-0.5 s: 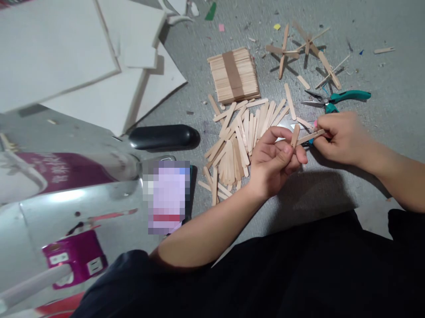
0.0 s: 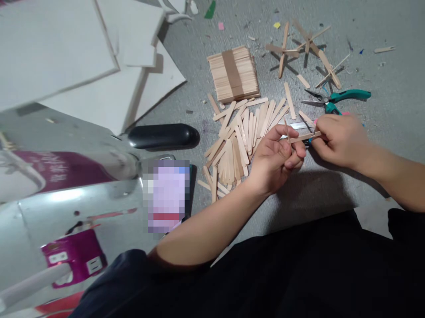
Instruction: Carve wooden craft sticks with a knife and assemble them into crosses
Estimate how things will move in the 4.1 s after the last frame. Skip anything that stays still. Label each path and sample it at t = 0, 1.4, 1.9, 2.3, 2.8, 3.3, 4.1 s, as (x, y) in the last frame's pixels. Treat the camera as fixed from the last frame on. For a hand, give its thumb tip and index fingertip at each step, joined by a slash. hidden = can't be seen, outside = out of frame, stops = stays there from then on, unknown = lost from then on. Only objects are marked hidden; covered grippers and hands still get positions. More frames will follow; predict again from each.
wooden craft stick cross: (294, 140) (300, 145) (293, 135) (294, 138) (294, 138) (293, 141) (293, 149)
notched wooden craft stick: (308, 121) (298, 133) (305, 110) (300, 110) (298, 115) (295, 117) (301, 128)
left hand: (307, 145)/(293, 138) (312, 148)/(300, 146) (303, 137)/(292, 133) (304, 139)/(295, 135) (298, 132)/(292, 135) (291, 134)/(288, 135) (287, 143)/(289, 146)
right hand: (314, 136)/(322, 142) (306, 151)/(298, 147) (320, 114)/(318, 119) (323, 117)/(314, 115) (311, 130)/(306, 136) (308, 132)/(312, 139) (304, 152)/(315, 141)

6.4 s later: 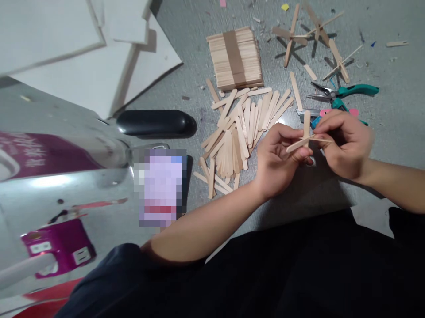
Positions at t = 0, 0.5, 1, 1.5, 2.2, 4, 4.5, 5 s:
wooden craft stick cross: (306, 138) (308, 138) (309, 137) (301, 137) (303, 140) (311, 133) (307, 129) (304, 127)
notched wooden craft stick: (319, 140) (319, 140) (320, 138) (312, 144) hidden hidden hidden hidden
left hand: (317, 150)/(296, 139) (321, 158)/(300, 141) (318, 150)/(305, 137) (313, 144)/(300, 134) (308, 146)/(302, 142) (300, 155)/(311, 132) (301, 132)/(300, 136) (303, 132)/(300, 138)
right hand: (313, 132)/(316, 139) (311, 133)/(315, 141) (307, 128)/(317, 131) (306, 136)/(307, 140) (298, 147)/(307, 159) (307, 140)/(313, 143) (323, 116)/(324, 131) (297, 140)/(318, 164)

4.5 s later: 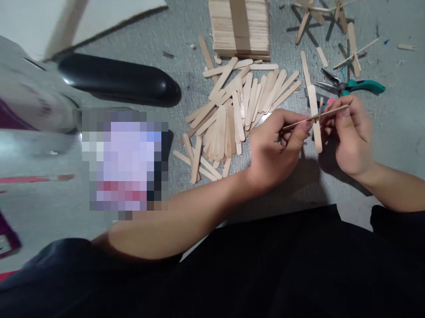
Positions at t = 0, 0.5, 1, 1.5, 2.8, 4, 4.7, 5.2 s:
wooden craft stick cross: (315, 117) (313, 115) (312, 116) (311, 120) (307, 119) (314, 123) (309, 130) (313, 124)
left hand: (311, 120)/(305, 125) (309, 120)/(305, 127) (307, 119)/(300, 127) (301, 89)/(295, 103) (303, 98)/(311, 115) (319, 122)/(308, 118) (317, 138)/(292, 129) (331, 136)/(307, 119)
right hand: (339, 104)/(331, 123) (310, 125)/(322, 156) (304, 130)/(328, 157) (308, 130)/(333, 160) (308, 123)/(310, 133) (316, 118)/(319, 133) (308, 126)/(313, 140) (309, 120)/(318, 133)

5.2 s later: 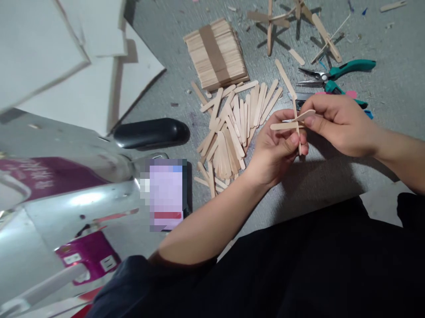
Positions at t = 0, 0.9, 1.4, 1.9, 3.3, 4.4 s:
left hand: (311, 134)/(293, 119) (311, 128)/(292, 129) (310, 136)/(290, 131) (308, 133)/(290, 131) (308, 133)/(289, 123) (309, 126)/(290, 118)
right hand: (289, 122)/(305, 132) (291, 120)/(306, 131) (296, 121)/(307, 134) (298, 120)/(303, 133) (303, 121)/(304, 122) (306, 136)/(305, 144)

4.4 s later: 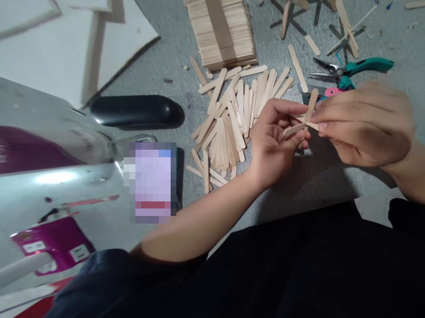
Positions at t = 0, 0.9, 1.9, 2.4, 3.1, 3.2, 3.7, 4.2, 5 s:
wooden craft stick cross: (306, 122) (314, 147) (309, 143) (305, 128) (306, 131) (305, 128) (302, 128) (302, 128) (306, 136)
left hand: (320, 123)/(299, 113) (317, 146)/(311, 148) (303, 135)/(291, 144) (302, 128)/(306, 139) (302, 127)/(303, 136) (300, 126)/(302, 133) (313, 140)/(304, 133) (313, 135)/(297, 137) (320, 141)/(303, 145)
right hand: (317, 134)/(314, 141) (315, 151)/(319, 156) (300, 145)/(322, 147) (317, 143)/(324, 156) (301, 151)/(329, 163) (302, 151)/(322, 162) (311, 134)/(313, 141) (312, 119)/(315, 122) (313, 122)/(316, 132)

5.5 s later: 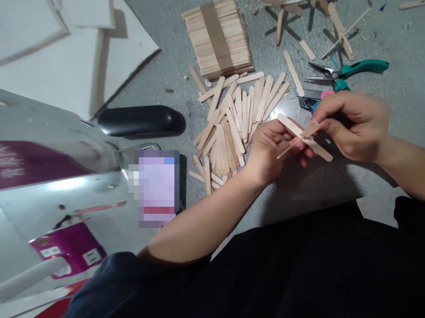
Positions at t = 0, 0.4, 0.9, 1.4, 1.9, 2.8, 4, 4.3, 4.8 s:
wooden craft stick cross: (302, 137) (302, 121) (306, 133) (305, 137) (296, 132) (306, 146) (314, 148) (307, 138) (336, 35)
left hand: (317, 145)/(300, 144) (302, 131)/(295, 118) (310, 137)/(298, 148) (311, 140)/(295, 149) (302, 139)/(297, 138) (318, 160)/(305, 152) (313, 148)/(315, 152) (305, 132)/(307, 138) (292, 127)/(290, 113)
right hand: (312, 125)/(312, 133) (313, 119)/(315, 127) (308, 137)/(306, 140) (311, 140)/(306, 144) (303, 148)/(311, 153) (301, 158)/(314, 161) (312, 144)/(320, 143) (306, 131)/(309, 126) (348, 33)/(344, 38)

